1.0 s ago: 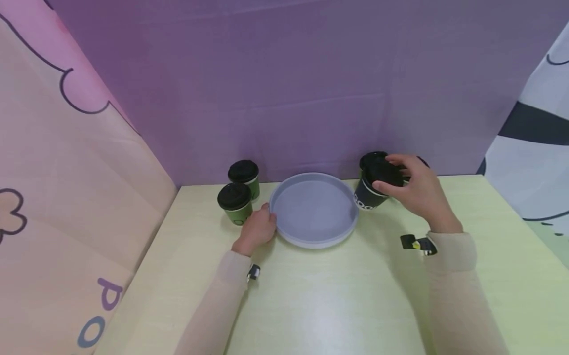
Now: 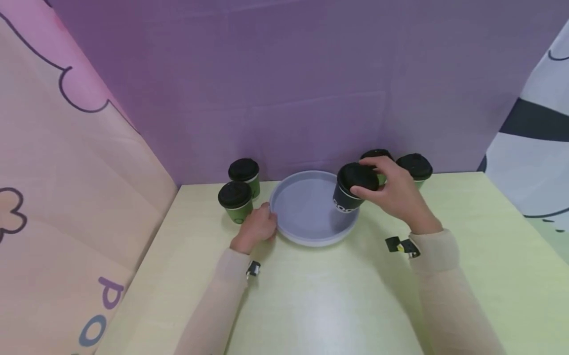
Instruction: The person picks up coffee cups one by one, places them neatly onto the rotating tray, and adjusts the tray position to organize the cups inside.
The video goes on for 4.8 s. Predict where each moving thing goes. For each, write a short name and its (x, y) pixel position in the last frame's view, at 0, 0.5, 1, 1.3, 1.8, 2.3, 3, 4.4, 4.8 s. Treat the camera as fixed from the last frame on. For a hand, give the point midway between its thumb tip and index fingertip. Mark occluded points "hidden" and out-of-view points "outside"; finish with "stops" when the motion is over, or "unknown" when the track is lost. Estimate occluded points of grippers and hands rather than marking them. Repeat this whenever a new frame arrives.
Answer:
dark coffee cup with black lid: (353, 186) (337, 192) (326, 198) (323, 200) (316, 205) (310, 209) (303, 211) (298, 209) (298, 209)
right hand: (358, 177) (341, 186) (328, 193) (323, 195) (316, 200) (310, 205) (304, 206) (312, 198) (333, 186)

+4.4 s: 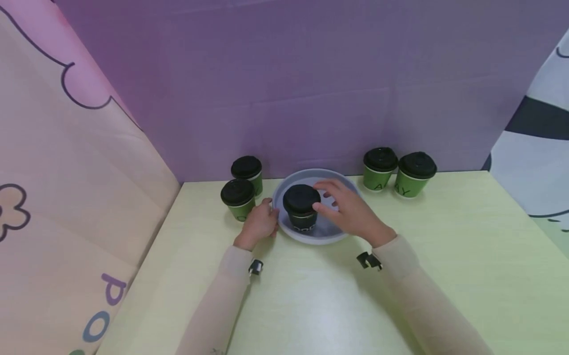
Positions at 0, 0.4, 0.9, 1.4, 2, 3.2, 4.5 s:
left hand: (276, 203) (277, 204) (281, 212) (282, 214) (281, 211) stops
right hand: (315, 197) (337, 185) (366, 174) (390, 169) (406, 167) (413, 167) (408, 170)

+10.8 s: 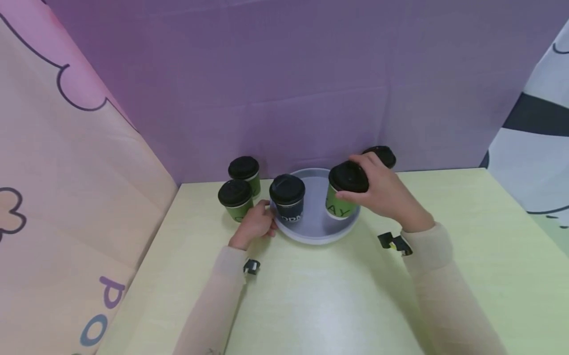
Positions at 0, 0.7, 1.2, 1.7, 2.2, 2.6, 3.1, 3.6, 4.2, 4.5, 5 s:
green coffee cup with black lid: (345, 190) (335, 194) (332, 196) (327, 199) (323, 203) (319, 206) (317, 207) (315, 208) (312, 208) stops
right hand: (345, 177) (333, 184) (330, 186) (325, 191) (320, 196) (315, 201) (312, 202) stops

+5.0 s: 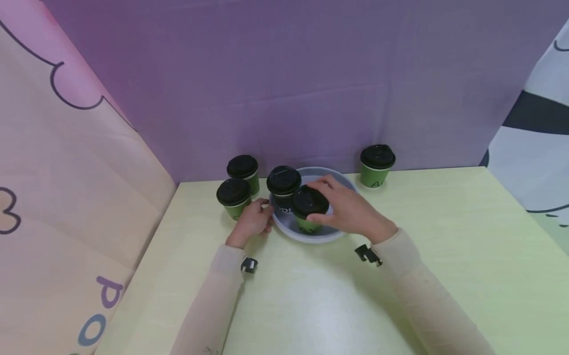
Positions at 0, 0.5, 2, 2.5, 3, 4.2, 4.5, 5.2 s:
right hand: (309, 202) (323, 190) (371, 170) (374, 166) (373, 168) (371, 172) stops

